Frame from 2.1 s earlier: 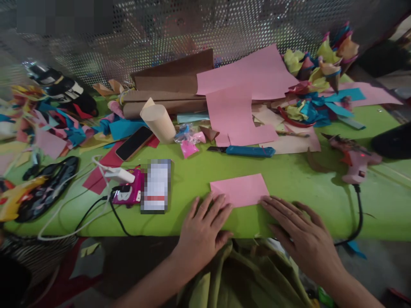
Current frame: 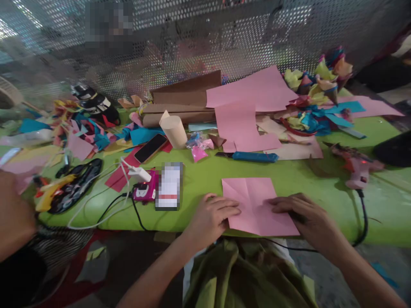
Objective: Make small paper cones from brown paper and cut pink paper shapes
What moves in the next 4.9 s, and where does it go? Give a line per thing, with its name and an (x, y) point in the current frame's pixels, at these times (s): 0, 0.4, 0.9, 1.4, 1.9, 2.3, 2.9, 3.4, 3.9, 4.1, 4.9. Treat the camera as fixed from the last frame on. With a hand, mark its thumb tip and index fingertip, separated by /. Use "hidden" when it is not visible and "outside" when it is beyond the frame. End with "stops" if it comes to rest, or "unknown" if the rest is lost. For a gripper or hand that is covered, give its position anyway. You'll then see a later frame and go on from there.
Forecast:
small square pink paper sheet: (256, 206) (250, 194) (248, 193) (247, 194) (246, 193) (245, 194) (245, 193) (248, 190) stops
left hand: (225, 217)/(242, 215) (225, 198)/(228, 199) (222, 197)/(225, 187) (221, 195)/(226, 186) (221, 197)/(228, 192) (221, 197)/(227, 193) (245, 223)/(252, 200) (245, 227)/(242, 202) (228, 230)/(228, 200) (225, 228)/(227, 200) (236, 202)/(236, 177)
right hand: (280, 212)/(272, 214) (271, 198)/(280, 209) (269, 196)/(258, 191) (268, 195)/(257, 191) (268, 192)/(257, 190) (266, 192)/(257, 188) (265, 191)/(257, 186) (250, 229)/(243, 205) (273, 226)/(265, 204) (290, 228)/(281, 206) (284, 203)/(278, 184)

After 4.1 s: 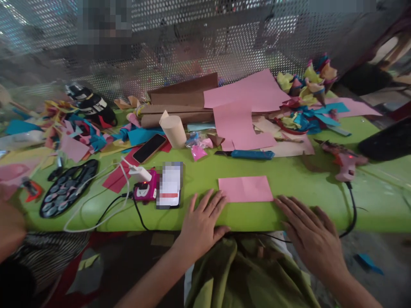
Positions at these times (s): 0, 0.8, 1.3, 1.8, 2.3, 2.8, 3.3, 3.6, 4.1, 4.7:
small square pink paper sheet: (245, 189) (247, 187) (251, 190) (251, 183) (255, 171) (247, 134) (242, 146) (249, 158) (250, 141) (250, 150)
left hand: (227, 224)/(227, 197) (236, 198)/(236, 174) (228, 189)/(238, 178) (232, 184)/(245, 173) (223, 183)/(236, 182) (230, 133)/(223, 131) (229, 144)/(229, 147) (237, 151)/(235, 155) (231, 141)/(228, 143) (217, 144)/(220, 142)
right hand: (288, 221)/(279, 199) (282, 197)/(276, 179) (267, 190)/(264, 187) (267, 186)/(274, 193) (292, 164)/(287, 170) (286, 127)/(281, 135) (264, 137)/(266, 128) (266, 141)/(266, 137) (273, 136)/(277, 132) (273, 140)/(274, 136)

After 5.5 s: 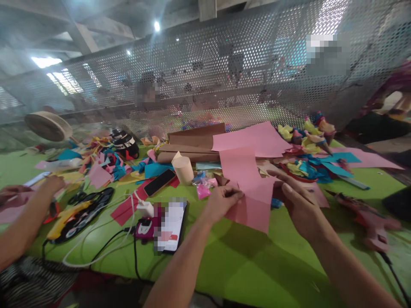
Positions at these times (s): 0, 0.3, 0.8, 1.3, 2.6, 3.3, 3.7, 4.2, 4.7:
small square pink paper sheet: (251, 202) (254, 202) (260, 210) (262, 209) (267, 201) (257, 182) (257, 184) (264, 193) (263, 197)
left hand: (245, 193)/(245, 198) (246, 196)/(248, 198) (252, 201)/(252, 204) (254, 199)/(251, 204) (246, 195)/(243, 198) (236, 187)/(238, 191) (235, 188)/(238, 191) (242, 192)/(245, 194) (244, 193)/(247, 196)
right hand: (278, 183)/(267, 175) (257, 196)/(256, 192) (272, 185)/(273, 191) (266, 189)/(266, 191) (277, 183)/(278, 185) (275, 182)/(277, 182) (274, 184)/(279, 179) (262, 195)/(258, 194) (256, 198)/(254, 200)

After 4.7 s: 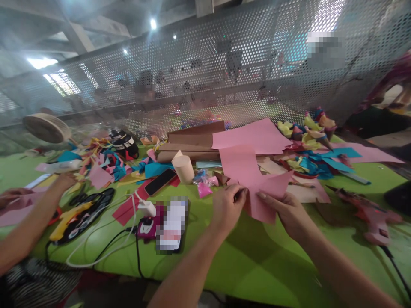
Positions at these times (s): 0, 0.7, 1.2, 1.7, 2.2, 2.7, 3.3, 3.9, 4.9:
small square pink paper sheet: (264, 194) (265, 197) (265, 195) (264, 193) (264, 189) (265, 192) (271, 186) (268, 183) (263, 193)
left hand: (245, 191)/(248, 193) (247, 193)/(250, 194) (245, 192)/(251, 190) (244, 191)/(247, 186) (250, 197)/(247, 185) (245, 194)/(244, 191) (252, 196)/(256, 183) (253, 196)/(259, 187) (244, 187)/(249, 184)
right hand: (257, 195)/(255, 197) (257, 195)/(255, 193) (254, 197)/(254, 192) (249, 199)/(258, 205) (255, 195)/(258, 195) (249, 197)/(258, 216) (256, 191)/(256, 194) (249, 198)/(257, 205) (248, 210)/(253, 214)

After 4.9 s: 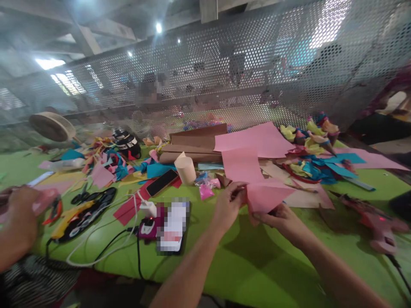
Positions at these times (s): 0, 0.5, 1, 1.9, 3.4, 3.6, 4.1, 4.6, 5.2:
small square pink paper sheet: (265, 196) (267, 200) (269, 201) (276, 199) (279, 191) (278, 191) (271, 191) (266, 190) (276, 200)
left hand: (246, 190)/(251, 187) (248, 195)/(253, 197) (246, 194)/(252, 195) (252, 197)/(258, 188) (260, 211)/(263, 181) (259, 208)/(261, 182) (245, 201)/(249, 179) (246, 203)/(249, 184) (248, 207)/(255, 187)
right hand: (250, 214)/(255, 218) (259, 200)/(254, 199) (255, 203)/(251, 201) (251, 202)/(255, 208) (254, 198)/(258, 204) (254, 198)/(255, 202) (269, 202)/(270, 191) unknown

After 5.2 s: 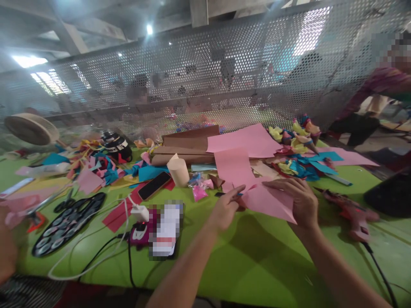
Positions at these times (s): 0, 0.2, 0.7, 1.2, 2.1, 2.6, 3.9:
small square pink paper sheet: (266, 198) (269, 199) (255, 193) (258, 201) (262, 201) (262, 203) (244, 205)
left hand: (240, 206)/(247, 186) (241, 206)/(248, 186) (229, 197)/(236, 177) (235, 204)/(245, 181) (245, 195)/(248, 191) (238, 194)/(244, 182) (231, 196)/(235, 194)
right hand: (271, 187)/(264, 186) (273, 190)/(265, 185) (275, 181)/(273, 168) (255, 194)/(257, 197) (263, 191)/(264, 192) (260, 189)/(258, 191) (238, 200)/(235, 187)

